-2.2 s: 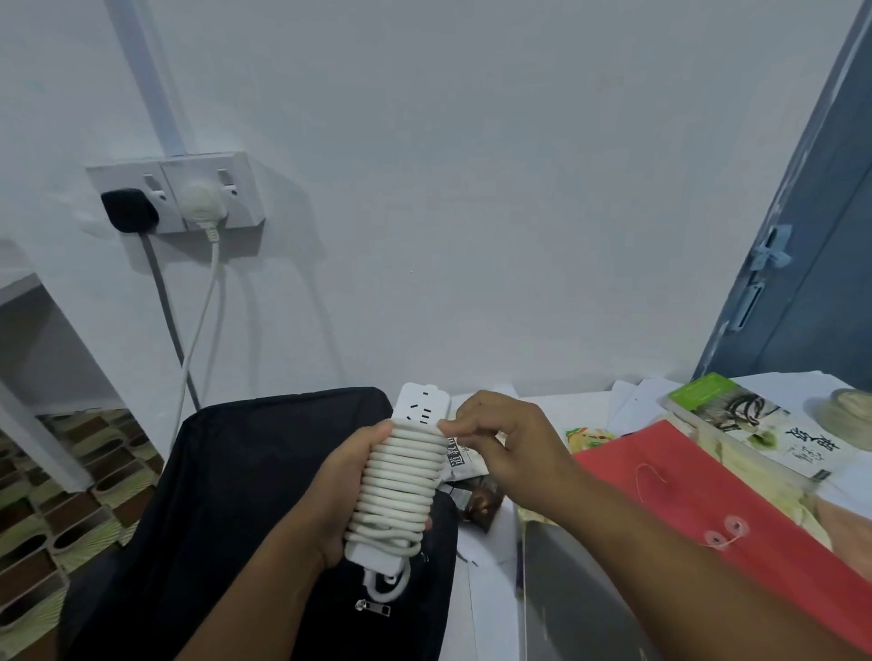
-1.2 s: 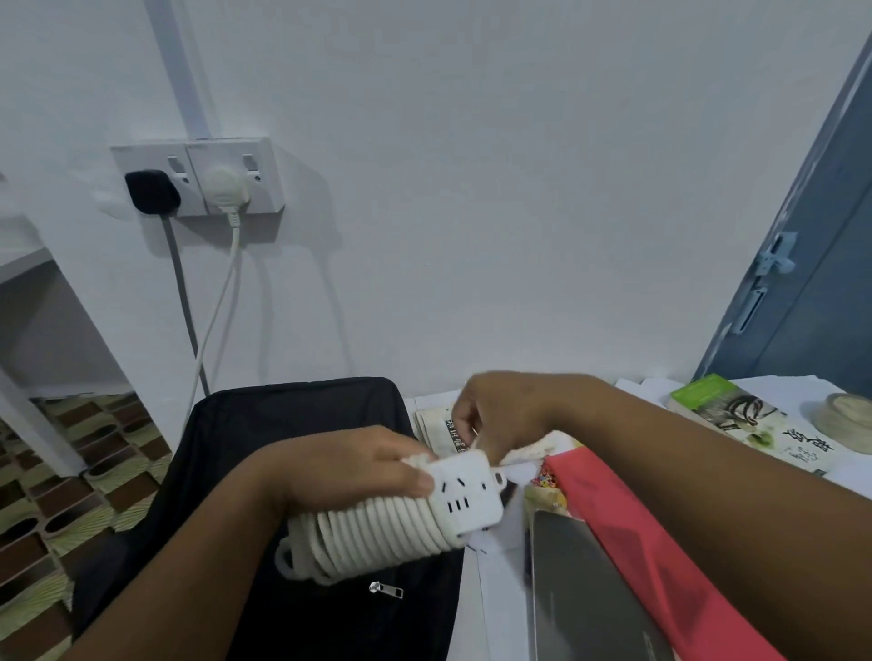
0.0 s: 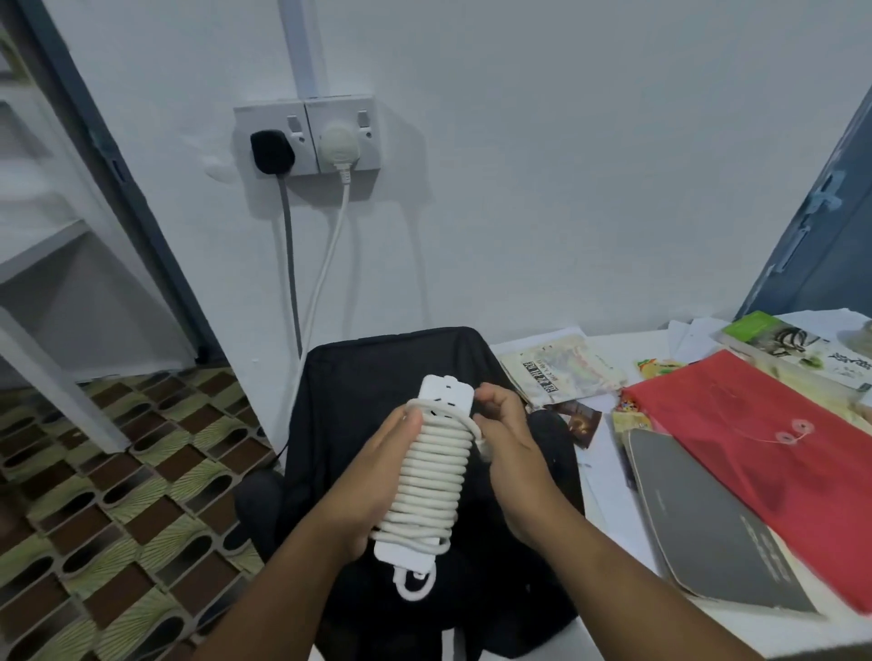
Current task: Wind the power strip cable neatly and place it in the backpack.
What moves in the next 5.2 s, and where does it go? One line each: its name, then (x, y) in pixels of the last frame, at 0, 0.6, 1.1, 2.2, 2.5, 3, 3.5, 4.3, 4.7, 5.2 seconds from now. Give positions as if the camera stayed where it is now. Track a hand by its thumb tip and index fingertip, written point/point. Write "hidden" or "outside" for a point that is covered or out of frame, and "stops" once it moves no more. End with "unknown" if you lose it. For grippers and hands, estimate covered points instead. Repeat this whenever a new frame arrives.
white power strip with wound cable: (426, 477) (429, 515) (474, 543) (523, 539) (536, 571) (448, 532) (404, 485) (357, 511) (373, 519) (346, 515)
black backpack: (402, 477) (402, 477) (402, 477) (402, 477) (400, 480) (416, 453) (447, 491) (447, 477) (456, 472) (455, 477)
left hand: (419, 407)/(447, 420) (414, 437)/(449, 447) (478, 454)/(483, 476) (373, 551)/(372, 521) (381, 555)/(355, 566) (317, 355)/(343, 359) (344, 388)/(372, 397) (302, 359)/(347, 369) (315, 367)/(365, 377) (306, 363)/(354, 373)
right hand: (473, 414)/(468, 390) (479, 439)/(470, 455) (504, 445)/(472, 470) (563, 568)/(551, 520) (583, 627)/(583, 558) (482, 531)/(513, 553) (374, 449)/(370, 485) (343, 480)/(367, 467) (363, 454)/(354, 464) (377, 451)/(381, 453)

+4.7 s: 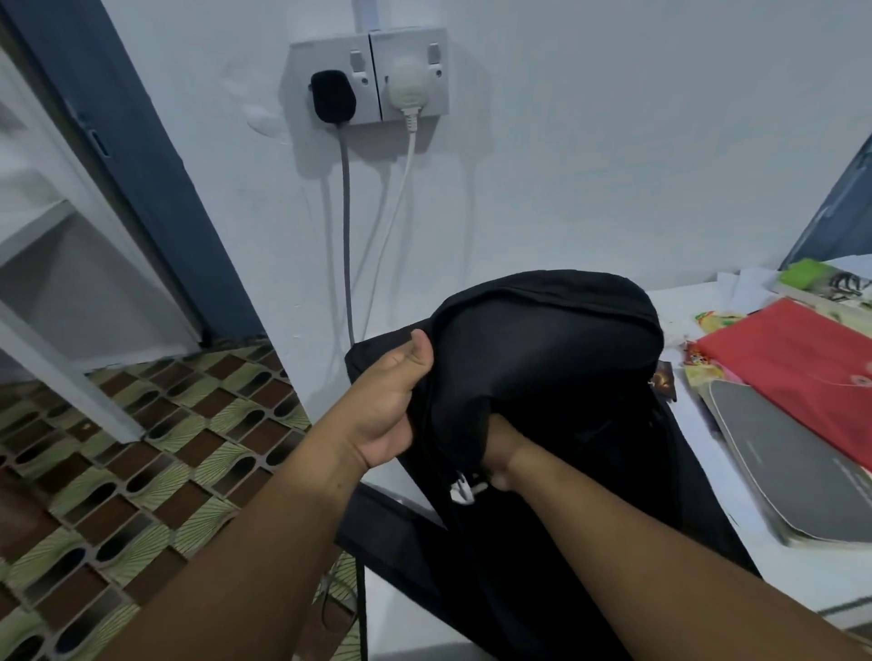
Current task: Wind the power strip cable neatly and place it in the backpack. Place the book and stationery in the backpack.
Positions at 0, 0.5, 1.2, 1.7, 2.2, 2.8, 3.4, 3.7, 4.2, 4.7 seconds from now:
white power strip with wound cable: (466, 488) (440, 486) hidden hidden hidden hidden hidden hidden hidden hidden
black backpack: (538, 436) (531, 442) (531, 447) (528, 441) (512, 450) (495, 457) (444, 427) stops
left hand: (428, 332)/(472, 341) (411, 329)/(450, 338) (415, 348)/(451, 356) (385, 348)/(429, 356) (419, 363)/(452, 375) (465, 436)/(489, 423) (717, 549)/(707, 551) outside outside (869, 408)/(864, 397)
right hand: (447, 424)/(436, 435) (462, 419)/(468, 421) (446, 478)/(456, 458) (446, 430)/(465, 423) (457, 458)/(458, 438) (545, 496)/(536, 491) (787, 566)/(786, 551) outside outside outside

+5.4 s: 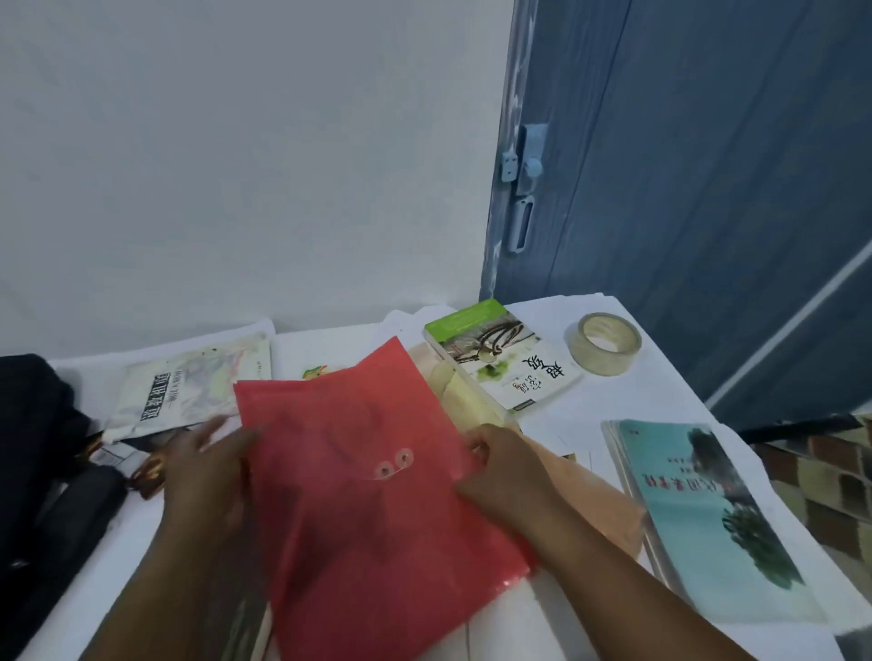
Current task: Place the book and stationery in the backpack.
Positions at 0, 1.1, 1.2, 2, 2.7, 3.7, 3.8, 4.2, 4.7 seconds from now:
black backpack: (34, 477) (34, 477) (34, 477) (34, 477) (34, 477) (34, 477) (34, 477) outside (37, 571)
red document envelope: (375, 497) (553, 332) (563, 328) (573, 319) (559, 327) (477, 353) stops
green and white book: (500, 357) (500, 357) (502, 394) (492, 362) (350, 353) (12, 589) outside (66, 612) (149, 616)
left hand: (266, 431)/(239, 414) (506, 399)/(493, 390) (522, 412)/(488, 375) (517, 392)/(507, 377) (292, 370)/(297, 358) outside outside outside outside
right hand: (455, 470)/(457, 461) (587, 394)/(592, 354) (563, 406)/(563, 355) (567, 360)/(552, 354) (521, 399)/(515, 381) outside outside outside outside

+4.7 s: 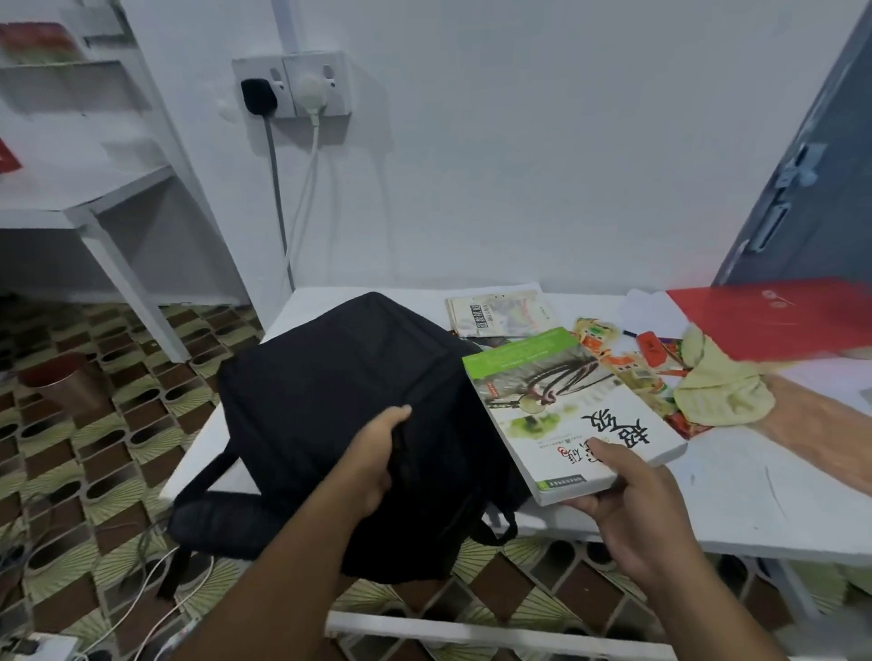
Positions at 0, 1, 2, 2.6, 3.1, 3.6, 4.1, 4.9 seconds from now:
white power strip with wound cable: hidden (322, 437) (322, 437) (322, 437) (322, 437) (322, 437) (322, 437) (289, 399)
black backpack: (361, 429) (394, 446) (349, 447) (355, 447) (373, 441) (367, 434) (369, 439) (379, 437)
green and white book: (572, 413) (366, 406) (423, 379) (377, 360) (369, 316) (340, 311) (356, 328) (302, 276)
left hand: (414, 413)/(434, 427) (345, 349)/(327, 292) (306, 455)/(286, 449) (338, 378)/(343, 328) (323, 340)/(327, 299) (306, 290)/(307, 266) (309, 388)/(315, 357) (302, 339)/(311, 309)
right hand: (589, 446)/(580, 428) (424, 434)/(425, 414) (479, 417)/(485, 407) (431, 415)/(442, 388) (413, 343)/(421, 331) (380, 331)/(412, 322) (379, 386)/(419, 342) (344, 407)/(315, 383)

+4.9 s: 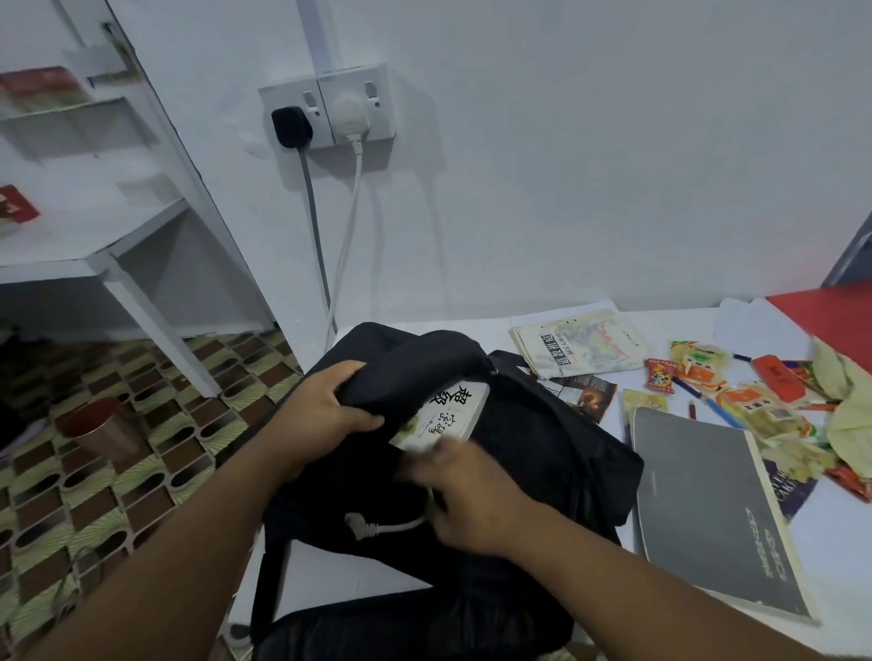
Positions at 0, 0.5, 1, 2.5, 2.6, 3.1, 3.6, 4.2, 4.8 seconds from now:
white power strip with wound cable: (392, 526) (372, 469) (376, 529) hidden hidden hidden hidden hidden hidden
black backpack: (436, 477) (439, 474) (438, 490) (436, 485) (438, 487) (417, 492) (392, 486) (426, 458) (459, 444)
gray notebook: (715, 507) (715, 507) (715, 507) (699, 498) (687, 493) (687, 426) (507, 467) (475, 438) hidden
left hand: (384, 423)/(388, 383) (374, 405)/(392, 359) (384, 433)/(401, 384) (465, 456)/(455, 444) (461, 455)/(454, 443) (427, 445)/(433, 435) (425, 421)/(433, 403) (432, 434)/(439, 414) (514, 432)/(500, 416)
right hand: (437, 497)/(397, 468) (392, 453)/(383, 451) (414, 483)/(405, 469) (708, 550)/(787, 574) (693, 541)/(776, 556) (770, 456)/(812, 430) (553, 437)/(551, 419) (497, 412)/(503, 380) (645, 349)/(651, 333)

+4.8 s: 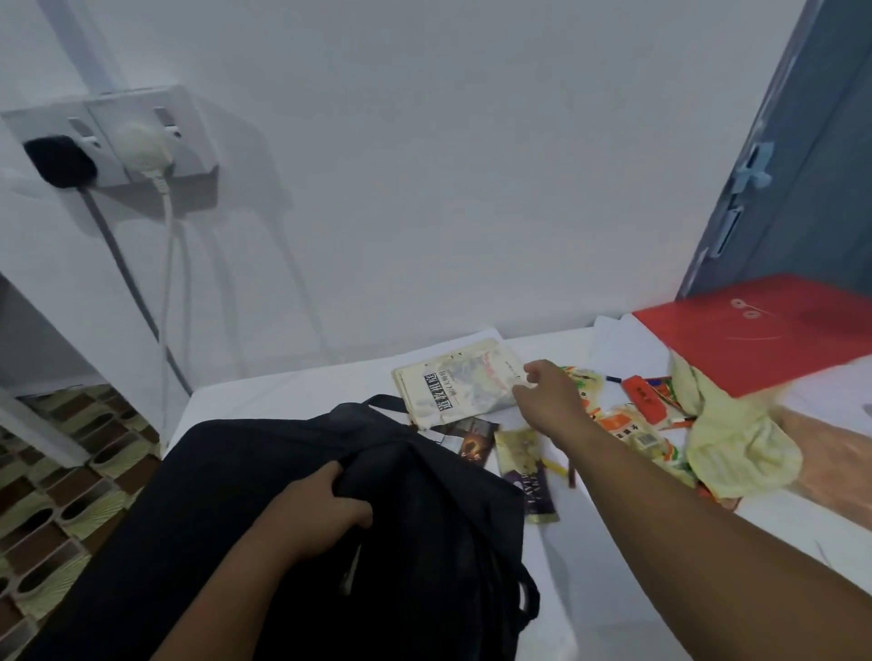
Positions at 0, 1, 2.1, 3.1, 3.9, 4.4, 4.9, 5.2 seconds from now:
black backpack: (307, 545) (300, 541) (230, 629) (251, 596) (247, 599) (291, 562) (440, 494) hidden
cream illustrated booklet: (461, 383) (446, 381) (389, 495) (347, 519) (347, 513) hidden hidden hidden
left hand: (373, 518)/(362, 494) (333, 511)/(341, 501) (307, 482)/(287, 467) (308, 471)/(289, 464) (301, 476)/(285, 470) (392, 520)/(357, 480) (722, 527)/(714, 520) outside
right hand: (520, 387)/(527, 368) (485, 374)/(487, 373) (422, 513)/(400, 485) (304, 550)/(353, 498) (314, 552)/(352, 519) (478, 519)/(476, 506) (851, 522)/(852, 516) outside

